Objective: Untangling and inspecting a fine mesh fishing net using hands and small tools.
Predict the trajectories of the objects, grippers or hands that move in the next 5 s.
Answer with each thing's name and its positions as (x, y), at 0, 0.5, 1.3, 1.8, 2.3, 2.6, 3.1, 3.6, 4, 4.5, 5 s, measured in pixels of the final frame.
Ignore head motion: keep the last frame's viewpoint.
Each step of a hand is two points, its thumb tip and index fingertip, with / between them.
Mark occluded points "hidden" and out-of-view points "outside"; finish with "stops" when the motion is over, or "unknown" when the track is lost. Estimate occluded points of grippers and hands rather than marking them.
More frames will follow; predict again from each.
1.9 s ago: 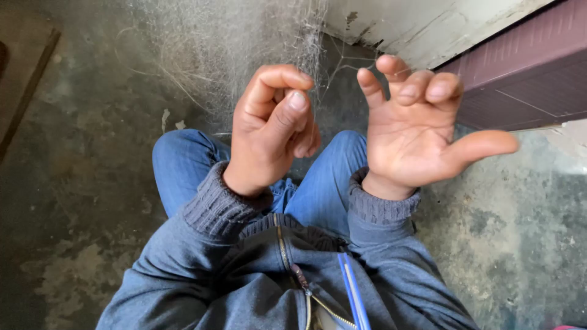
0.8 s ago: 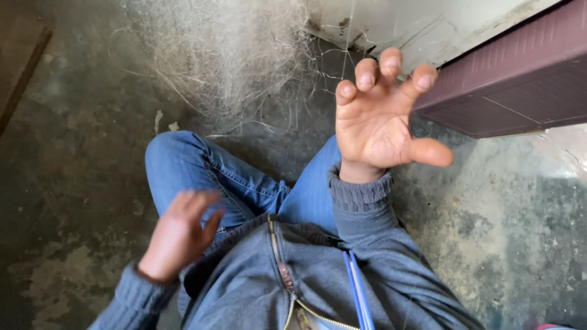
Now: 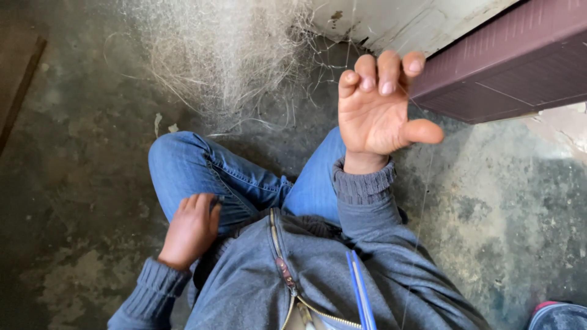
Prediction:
translucent fine mesh fishing net: (229, 53) (224, 58) (221, 56) (220, 56) (220, 56) (218, 57) (219, 58) (216, 61) (220, 51) (221, 50) (194, 19)
silver metal nail clipper: (217, 200) (310, 139) (337, 76) (358, 68) (356, 67) (357, 66) (360, 65) (360, 67) (247, 179) (230, 196) (216, 211)
left hand: (218, 209)/(213, 202) (309, 131)/(322, 114) (338, 87)/(325, 75) (357, 77)/(357, 72) (362, 77)/(351, 52) (365, 80)/(351, 52) (357, 80)/(353, 57) (350, 79)/(350, 60) (248, 188)/(246, 169) (222, 229)/(219, 223) (319, 4)/outside
right hand: (440, 136)/(413, 75) (407, 130)/(406, 65) (417, 66)/(395, 59) (417, 62)/(395, 59) (413, 66)/(391, 65) (413, 67)/(389, 65) (411, 68)/(387, 66) (409, 70)/(386, 68) (479, 85)/(445, 70) (505, 70)/(475, 65) (427, 31)/(419, 26)

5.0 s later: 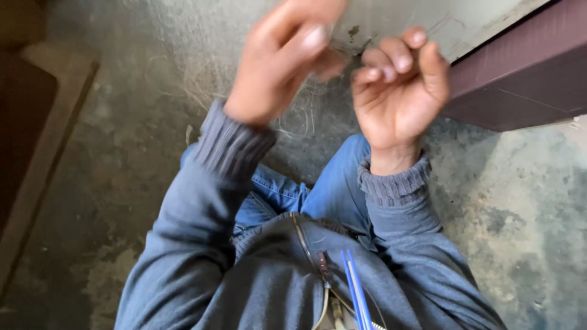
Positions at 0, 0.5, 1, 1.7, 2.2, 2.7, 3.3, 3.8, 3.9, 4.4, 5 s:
translucent fine mesh fishing net: (220, 50) (191, 48) (194, 40) (232, 21) (153, 9) (260, 31) (251, 35) (246, 36) (243, 37) (248, 32) (225, 15)
silver metal nail clipper: (237, 218) (225, 230) stops
left hand: (324, 33)/(334, 19) (51, 116)/(50, 87) outside (130, 103)/(130, 104) outside (188, 65)/(188, 77) (214, 57)/(213, 66) (237, 65)/(236, 73) (240, 68)/(239, 74) (238, 66)/(239, 74) (236, 66)/(236, 75)
right hand: (428, 48)/(419, 45) (281, 55)/(277, 56) (279, 122)/(275, 111) (175, 159)/(155, 150) outside (503, 13)/outside outside outside outside outside outside

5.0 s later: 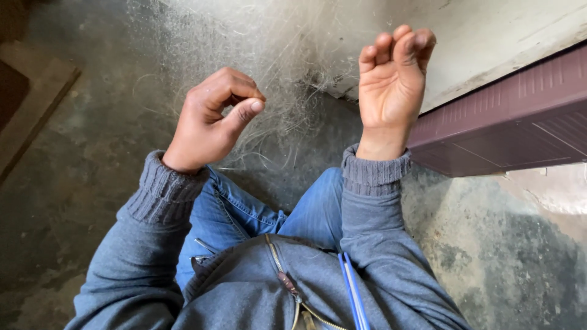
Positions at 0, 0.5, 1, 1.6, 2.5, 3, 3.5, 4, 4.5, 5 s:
translucent fine mesh fishing net: (257, 55) (247, 58) (246, 60) (258, 61) (256, 67) (253, 66) (253, 65) (257, 58) (261, 57) (263, 57)
left hand: (262, 101)/(259, 107) (256, 102)/(254, 107) (261, 105)/(258, 111) (269, 92)/(265, 100) (252, 103)/(250, 109) (245, 96)/(242, 105) (244, 98)/(242, 105) (239, 96)/(236, 104) (229, 96)/(230, 100) (236, 96)/(238, 98)
right hand: (406, 42)/(419, 44) (391, 74)/(384, 42) (431, 82)/(423, 83) (366, 80)/(392, 65) (397, 85)/(417, 81) (420, 115)/(404, 95) (436, 116)/(413, 92) (463, 118)/(434, 82) (464, 122)/(430, 87) (451, 118)/(423, 84)

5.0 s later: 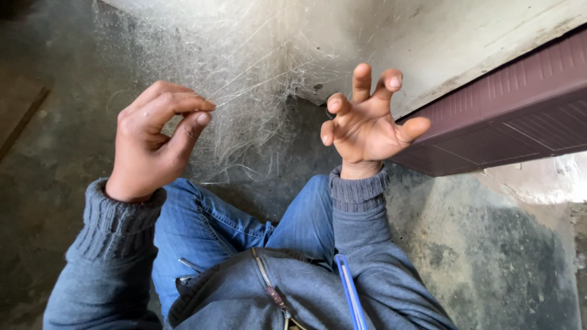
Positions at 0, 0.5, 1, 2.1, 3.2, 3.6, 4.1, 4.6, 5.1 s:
translucent fine mesh fishing net: (234, 69) (241, 75) (217, 70) (238, 50) (250, 54) stops
left hand: (208, 110)/(210, 111) (182, 62)/(138, 8) (292, 104)/(297, 109) (259, 115)/(254, 123) (274, 117)/(270, 120) (276, 116)/(275, 118) (275, 115)/(277, 118) (283, 120)/(288, 123) (285, 125)/(285, 127)
right hand: (425, 121)/(395, 89) (419, 126)/(382, 101) (425, 128)/(390, 104) (396, 112)/(355, 94) (326, 88)/(358, 93) (335, 90)/(367, 92) (345, 86)/(372, 85) (360, 89)/(375, 92) (340, 111)/(366, 97)

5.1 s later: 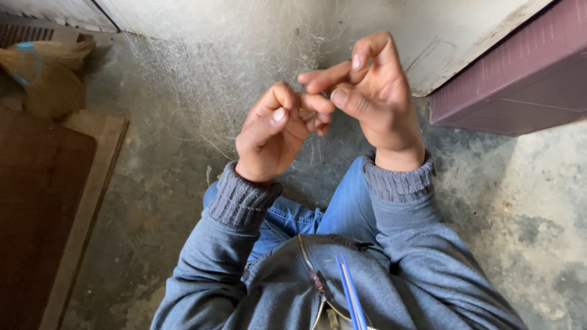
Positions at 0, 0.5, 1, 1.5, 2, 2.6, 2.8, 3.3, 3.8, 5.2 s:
translucent fine mesh fishing net: (234, 60) (231, 60) (235, 75) (238, 76) (236, 82) (221, 79) (212, 75) (209, 82) (213, 77) (229, 96)
silver metal nail clipper: hidden hidden (245, 255) (248, 259) (235, 235) (247, 123) (246, 84) (227, 104) (235, 133) (323, 140)
left hand: (285, 116)/(288, 118) (284, 93)/(287, 99) (255, 175)/(257, 174) (247, 268)/(251, 249) (240, 247)/(235, 235) (271, 135)/(278, 107) (283, 90)/(295, 68) (263, 110)/(282, 79) (276, 147)/(283, 109) (345, 165)/(352, 142)
right hand: (335, 91)/(362, 70) (355, 77)/(378, 65) (335, 97)/(367, 68) (318, 62)/(350, 41) (351, 66)/(361, 51) (325, 86)/(346, 53) (341, 76)/(356, 53) (360, 81)/(365, 68) (321, 110)/(334, 71) (350, 116)/(370, 90)

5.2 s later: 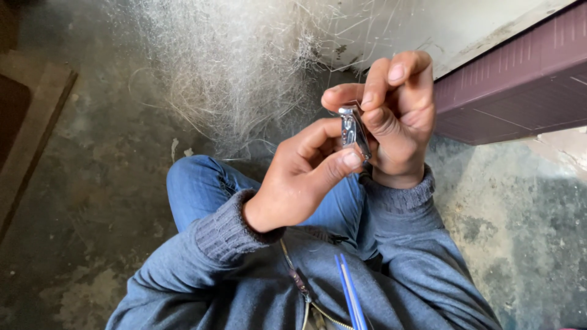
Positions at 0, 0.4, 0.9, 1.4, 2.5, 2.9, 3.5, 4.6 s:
left hand: (357, 160)/(364, 136) (353, 157)/(362, 135) (349, 151)/(358, 132) (355, 150)/(363, 127) (356, 148)/(358, 142) (362, 153)/(361, 146) (358, 152)/(362, 138) (362, 160)/(367, 146)

